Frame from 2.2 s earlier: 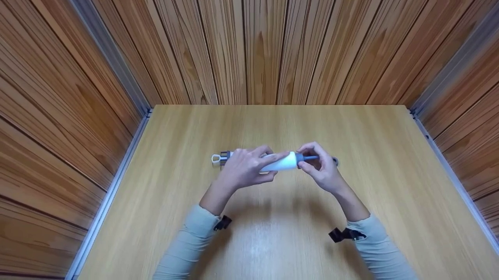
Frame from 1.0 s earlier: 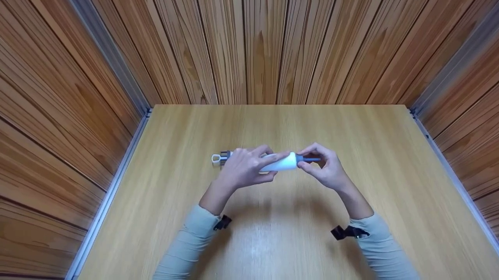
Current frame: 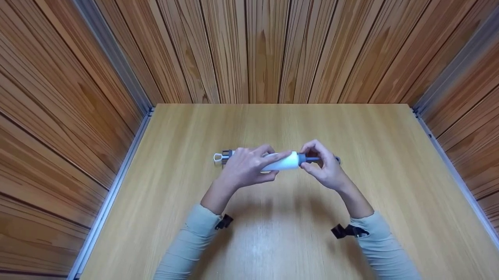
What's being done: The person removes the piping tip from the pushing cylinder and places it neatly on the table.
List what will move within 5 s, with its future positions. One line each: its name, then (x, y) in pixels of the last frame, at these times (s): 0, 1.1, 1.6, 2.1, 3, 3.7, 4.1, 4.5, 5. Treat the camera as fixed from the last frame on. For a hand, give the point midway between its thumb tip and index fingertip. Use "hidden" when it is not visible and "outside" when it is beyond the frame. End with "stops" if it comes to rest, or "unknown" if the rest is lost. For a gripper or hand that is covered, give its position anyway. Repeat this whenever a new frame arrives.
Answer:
white piping syringe cylinder: (267, 162) (268, 162) (268, 161) (269, 162) (267, 161) (262, 162) (253, 163) (248, 165) (244, 170)
gray screw ring: (302, 159) (302, 158) (303, 159) (304, 158) (306, 157) (309, 157) stops
left hand: (288, 163) (288, 163) (288, 163) (288, 163) (287, 162) (282, 162) (272, 163) (266, 166) (260, 170)
right hand: (304, 159) (305, 157) (306, 157) (306, 156) (307, 159) (313, 157) stops

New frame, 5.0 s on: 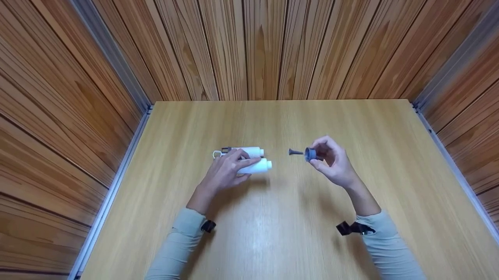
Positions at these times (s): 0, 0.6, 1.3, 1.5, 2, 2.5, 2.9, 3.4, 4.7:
white piping syringe cylinder: (243, 167) (243, 171) (242, 172) (242, 172) (243, 173) (234, 171) stops
gray screw ring: (310, 154) (310, 155) (311, 155) (310, 156) (311, 156) (307, 161) (302, 166) (299, 164) (289, 160)
long gray piping tip: (319, 157) (319, 158) (319, 159) (319, 159) (319, 159) (316, 164) (311, 169) (307, 167) (298, 163)
left hand: (259, 167) (256, 172) (255, 174) (255, 174) (254, 174) (254, 174) (255, 172) (262, 165) (287, 160)
right hand: (314, 155) (314, 156) (314, 157) (314, 157) (314, 157) (310, 162) (306, 167) (303, 165) (295, 161)

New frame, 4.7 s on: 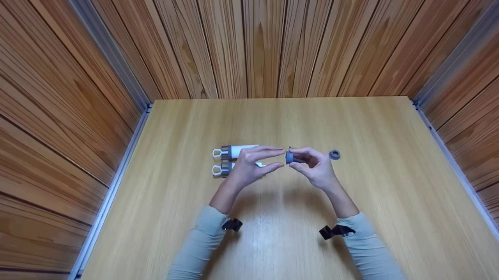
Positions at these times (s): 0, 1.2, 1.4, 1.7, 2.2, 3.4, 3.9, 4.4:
long gray piping tip: (298, 160) (295, 162) (293, 158) (290, 156) (289, 156) (287, 157) (287, 157) (282, 156)

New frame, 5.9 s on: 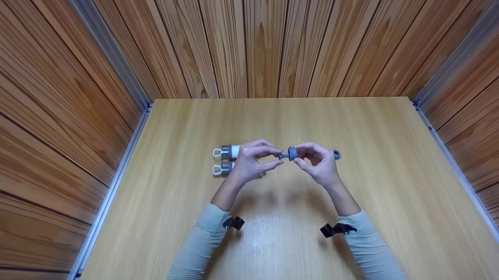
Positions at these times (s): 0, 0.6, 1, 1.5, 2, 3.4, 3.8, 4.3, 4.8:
gray screw ring: (292, 153) (308, 152) (320, 151) (336, 150) (338, 155) (334, 170) stops
long gray piping tip: (286, 156) (288, 156) (296, 156) (308, 150) (308, 154) (304, 171) stops
left hand: (285, 157) (286, 158) (293, 157) (305, 153) (307, 155) (305, 171) (303, 170) stops
right hand: (299, 155) (314, 153) (326, 154) (343, 152) (346, 158) (340, 171) stops

